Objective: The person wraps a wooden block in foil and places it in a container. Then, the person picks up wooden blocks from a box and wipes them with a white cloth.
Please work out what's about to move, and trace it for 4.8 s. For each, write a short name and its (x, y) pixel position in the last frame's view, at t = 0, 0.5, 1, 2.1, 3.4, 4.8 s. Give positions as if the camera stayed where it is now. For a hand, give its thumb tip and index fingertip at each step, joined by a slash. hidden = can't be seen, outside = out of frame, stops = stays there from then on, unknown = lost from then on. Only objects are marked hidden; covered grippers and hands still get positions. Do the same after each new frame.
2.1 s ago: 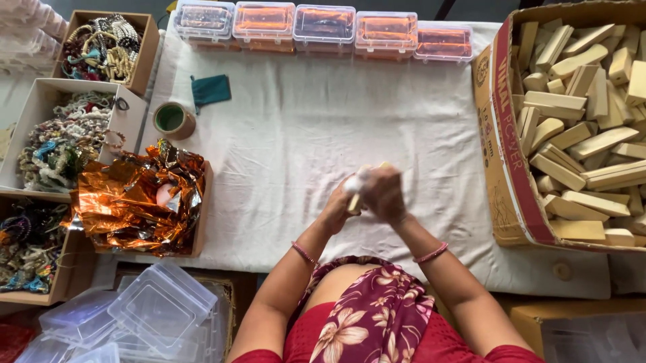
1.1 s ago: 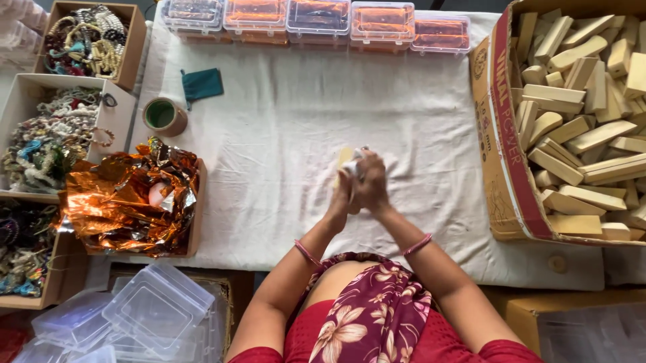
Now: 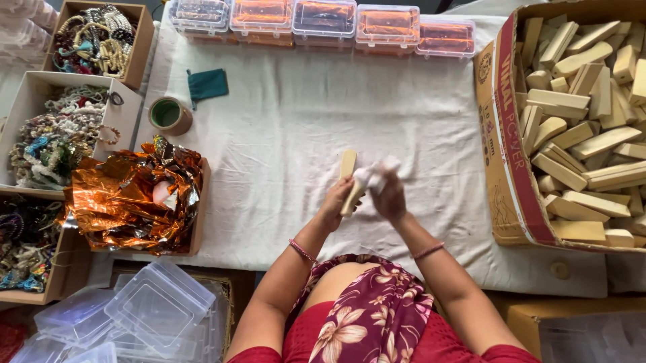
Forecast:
white cloth: (373, 176) (371, 177) (359, 162) (361, 154) (384, 169) (360, 186)
pale wooden block: (352, 197) (348, 190) (325, 185) (355, 185) (352, 189) (364, 181)
pale wooden block: (347, 164) (347, 164) (347, 164) hidden (354, 193) (374, 183)
left hand: (349, 181)/(358, 178) (343, 175)/(354, 179) (313, 177)/(328, 176) (347, 169)/(363, 164) (347, 209)/(333, 174) (341, 208)/(332, 174)
right hand: (366, 178)/(371, 169) (367, 175)/(370, 167) (353, 162)/(361, 164) (364, 177)/(365, 158) (366, 189)/(360, 176) (348, 207)/(342, 192)

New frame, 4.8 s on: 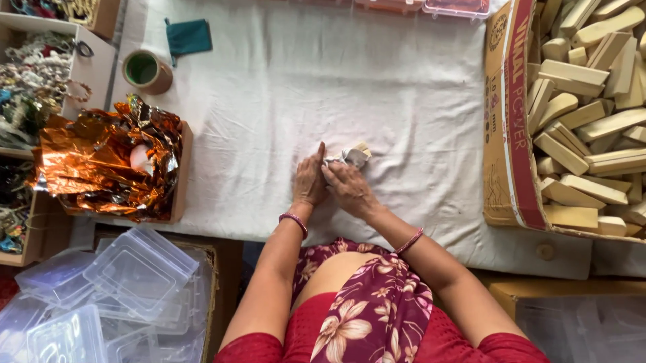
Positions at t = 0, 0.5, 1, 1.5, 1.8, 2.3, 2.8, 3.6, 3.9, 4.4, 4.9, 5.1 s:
white cloth: (348, 158) (354, 155) (369, 148) (372, 146) (344, 148) (371, 149) (341, 148) (352, 131) (346, 140) (355, 153) (367, 158) (367, 155)
pale wooden block: (353, 152) (335, 163) (342, 161) (343, 158) (344, 157) (346, 155) (340, 155) (330, 154) (335, 153) (341, 144) (347, 146) (336, 138)
pale wooden block: (362, 155) (336, 171) (344, 167) (345, 165) (346, 165) (346, 164) hidden hidden hidden (344, 168) (337, 168) (346, 148)
left hand: (328, 180)/(320, 144) (332, 182)/(327, 155) (337, 179)/(330, 153) (335, 180)/(329, 155) (336, 180)/(328, 151) (335, 181)/(333, 146) (328, 146)/(339, 155) (323, 145)/(338, 158) (325, 149)/(336, 160) (336, 149)/(343, 156) (338, 147)/(346, 152) (336, 152)/(330, 140)
right hand: (334, 179)/(329, 164) (342, 175)/(339, 161) (354, 164)/(354, 152) (358, 163)/(353, 151) (343, 166)/(332, 154) (354, 170)/(347, 156) (341, 164)/(325, 145) (325, 158)/(332, 129) (327, 168)/(326, 154) (346, 161)/(352, 150) (364, 153)/(373, 148) (374, 149)/(379, 145)

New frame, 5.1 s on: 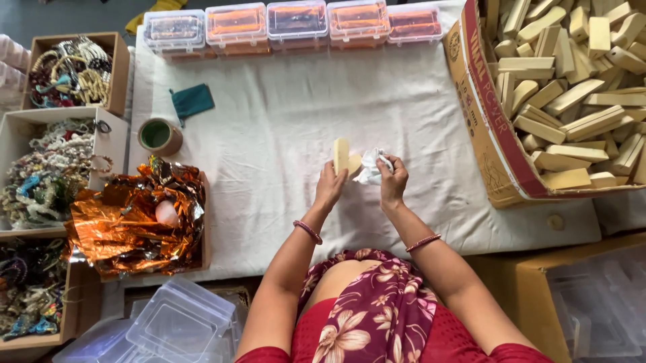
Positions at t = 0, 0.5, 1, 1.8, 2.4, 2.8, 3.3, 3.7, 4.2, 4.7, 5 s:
white cloth: (373, 166) (370, 159) (378, 163) (341, 168) (366, 159) (374, 155) (407, 179) (410, 191) (377, 178) (336, 159) (331, 154)
pale wooden block: (341, 157) (348, 173) (353, 166) (328, 161) (344, 194) (351, 195) (359, 197) (366, 198) (369, 206) (331, 186) (328, 175)
pale wooden block: (353, 164) (351, 179) (356, 172) (322, 151) hidden hidden hidden (391, 203) (380, 214) (365, 195) (357, 186)
left hand: (344, 170)/(336, 161) (347, 191)/(336, 154) (352, 181)/(336, 153) (321, 149)/(331, 145) (336, 171)/(351, 169) (348, 168)/(366, 166) (374, 186)/(391, 180) (375, 192)/(367, 187) (360, 182)/(373, 177) (329, 175)/(329, 158) (335, 186)/(321, 153)
right hand: (379, 160)/(382, 156) (354, 179)/(351, 168) (374, 170)/(374, 162) (344, 181)/(344, 174) (335, 178)/(335, 158) (340, 178)/(343, 162) (372, 202)/(371, 185) (396, 196)/(397, 189) (367, 170)/(365, 155) (331, 157)/(333, 147) (325, 157)/(337, 146)

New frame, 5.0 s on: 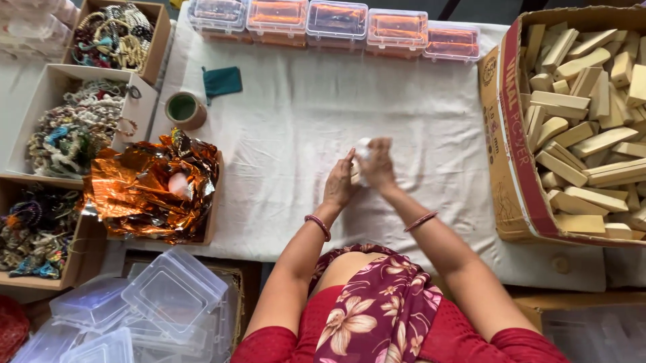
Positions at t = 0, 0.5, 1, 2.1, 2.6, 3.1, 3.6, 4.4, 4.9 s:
white cloth: (362, 151) (354, 167) (360, 165) (385, 164) (381, 163) (376, 172) (380, 180) (370, 164) (350, 198)
pale wooden block: (381, 185) (372, 172) hidden (353, 178) (352, 179) (356, 179) (364, 174) (368, 172) (371, 171)
left hand: (359, 183)/(352, 149) (342, 189)/(334, 154) (342, 184)/(334, 154) (349, 188)/(334, 154) (348, 189)/(335, 155) (346, 183)/(338, 155) (361, 189)/(349, 154) (352, 166)/(364, 164) (351, 164)/(363, 162)
right hand: (356, 154)/(369, 145) (345, 180)/(341, 165) (354, 183)/(344, 168) (365, 158)/(369, 142) (361, 160)/(375, 140) (362, 166)/(364, 151) (386, 165)/(384, 152) (356, 181)/(352, 164) (349, 183)/(345, 172)

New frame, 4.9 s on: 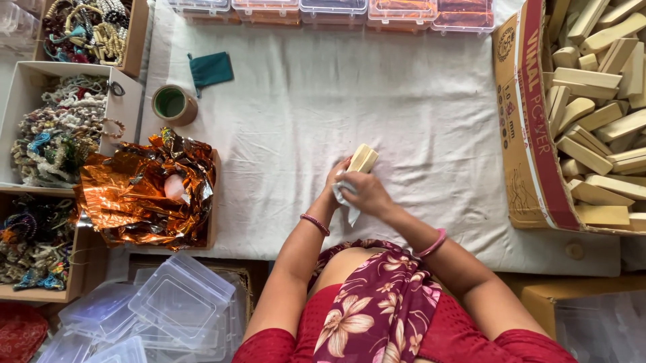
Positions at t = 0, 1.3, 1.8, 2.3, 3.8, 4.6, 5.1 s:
white cloth: (346, 198) (354, 160) (370, 141) (365, 161) (351, 168) (347, 163) (356, 153)
pale wooden block: (359, 160) hidden (359, 166) hidden hidden hidden (347, 178)
pale wooden block: (367, 163) hidden hidden hidden hidden hidden (351, 182)
left hand: (346, 158)/(359, 154) (341, 156)/(357, 157) (361, 176)/(353, 148) (345, 189)/(340, 154) (338, 162)/(355, 160) (338, 159)/(354, 166) (346, 164)/(347, 158)
right hand: (344, 182)/(339, 170) (340, 180)/(340, 155) (372, 148)/(369, 135) (354, 184)/(353, 162) (333, 195)/(331, 164) (337, 191)/(338, 161) (352, 153)/(354, 145)

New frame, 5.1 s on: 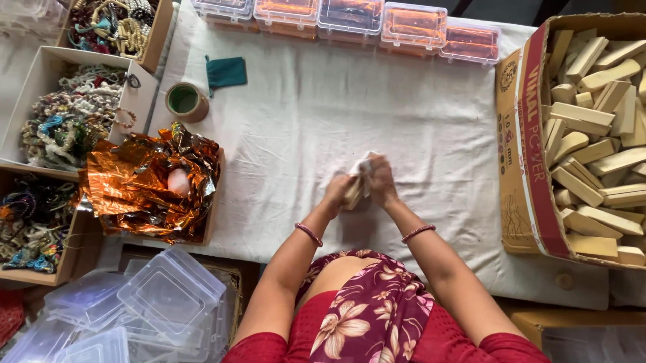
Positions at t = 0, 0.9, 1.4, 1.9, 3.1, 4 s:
white cloth: (363, 167) (372, 163) (390, 162) (377, 163) (362, 172) (371, 181)
pale wooden block: (352, 192) (345, 185) (355, 179) (347, 183) (345, 187) (361, 174)
left hand: (353, 178)/(354, 172) (352, 199)/(332, 164) (355, 199)/(335, 164) (351, 199)/(335, 164) (349, 200)/(333, 166) (363, 180)/(361, 165)
right hand: (360, 167)/(363, 160) (351, 191)/(353, 166) (380, 164)/(376, 159) (353, 170)/(356, 161) (349, 176)/(353, 162) (383, 182)/(373, 168)

